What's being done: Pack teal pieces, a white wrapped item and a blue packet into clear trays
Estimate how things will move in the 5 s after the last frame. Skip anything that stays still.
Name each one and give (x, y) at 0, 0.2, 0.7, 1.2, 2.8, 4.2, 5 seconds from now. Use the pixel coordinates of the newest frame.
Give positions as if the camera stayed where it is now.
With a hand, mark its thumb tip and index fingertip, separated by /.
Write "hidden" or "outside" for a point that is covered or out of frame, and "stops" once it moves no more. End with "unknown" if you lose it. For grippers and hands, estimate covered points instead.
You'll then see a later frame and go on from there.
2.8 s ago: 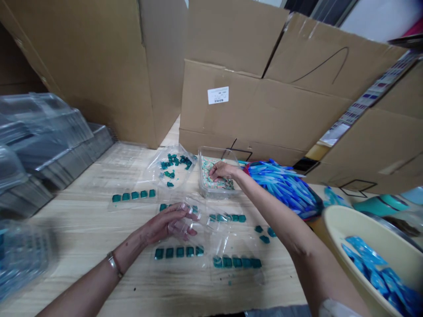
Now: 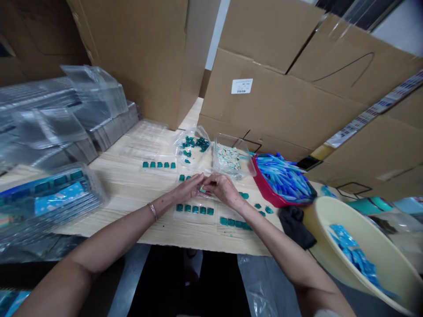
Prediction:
clear plastic tray: (213, 192) (212, 193) (215, 192) (213, 190) hidden (223, 266) (129, 258)
white wrapped sticks: (204, 188) (202, 188) (202, 187) (203, 187) hidden (209, 276) (111, 285)
blue pen-shaped tube: hidden hidden hidden (287, 167) hidden (233, 269) (107, 262)
blue packet: hidden hidden hidden hidden (358, 256) (223, 257) (145, 250)
right hand: (205, 187)/(203, 188) (205, 186)/(204, 186) (257, 158)/(253, 155) (270, 169)/(268, 167) (349, 256)/(355, 252) (235, 257)/(233, 248) (161, 176)/(159, 176)

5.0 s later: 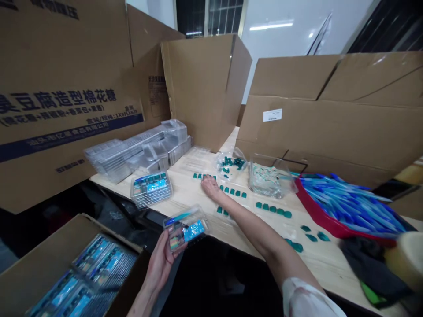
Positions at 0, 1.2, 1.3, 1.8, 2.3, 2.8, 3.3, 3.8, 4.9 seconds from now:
clear plastic tray: (186, 229) (192, 228) (191, 227) (162, 189) (179, 210) stops
clear insert with five teal pieces: (205, 177) (190, 219) (188, 217) (158, 182) (177, 204) stops
white wrapped sticks: (175, 243) (179, 237) (177, 236) (143, 199) (170, 220) hidden hidden hidden hidden
blue pen-shaped tube: (180, 217) (186, 215) (184, 215) (155, 177) (172, 203) stops
blue packet: (194, 232) (197, 231) (196, 230) (167, 192) (185, 211) stops
clear plastic tray: hidden hidden hidden hidden hidden (196, 163) (200, 163) (250, 188) (283, 209)
left hand: (172, 233)/(175, 226) (175, 223)/(180, 222) (175, 224)/(178, 222) (136, 185)/(142, 196) (166, 212)/(170, 216) (184, 209)/(184, 215) (207, 172)/(204, 167) (239, 219)/(240, 214) (264, 193)/(264, 196)
right hand: (206, 183)/(204, 184) (191, 207)/(188, 207) (194, 207)/(193, 201) (175, 176)/(174, 173) (196, 192)/(199, 190) (266, 190)/(258, 187) (284, 234)/(275, 232) (258, 204)/(263, 190) (277, 178)/(275, 178)

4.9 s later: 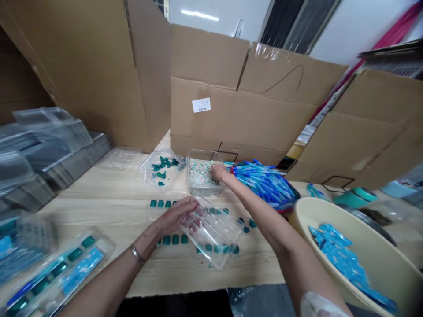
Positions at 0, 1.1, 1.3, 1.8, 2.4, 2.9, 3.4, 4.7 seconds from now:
clear plastic tray: (211, 231) (210, 225) (210, 226) (209, 226) (208, 225) (206, 224) (205, 226) (205, 227)
right hand: (214, 175)/(213, 175) (208, 180)/(210, 180) (207, 181)/(209, 181) (207, 180)/(208, 178) (207, 173)/(206, 171) (209, 173)/(207, 172) (209, 174)/(209, 174) (204, 173)/(203, 170)

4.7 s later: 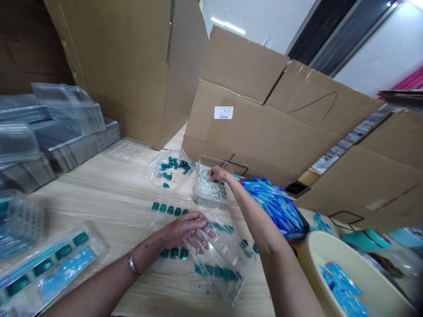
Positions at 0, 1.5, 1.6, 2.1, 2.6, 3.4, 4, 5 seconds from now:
white wrapped sticks: hidden hidden hidden hidden hidden (201, 177) (201, 175) (228, 229)
right hand: (210, 181)/(210, 178) (207, 176)/(206, 175) (205, 177)/(205, 175) (203, 179)/(205, 176) (205, 179)/(203, 176) (199, 182)/(198, 179) (199, 183)/(199, 178) (229, 240)/(224, 223)

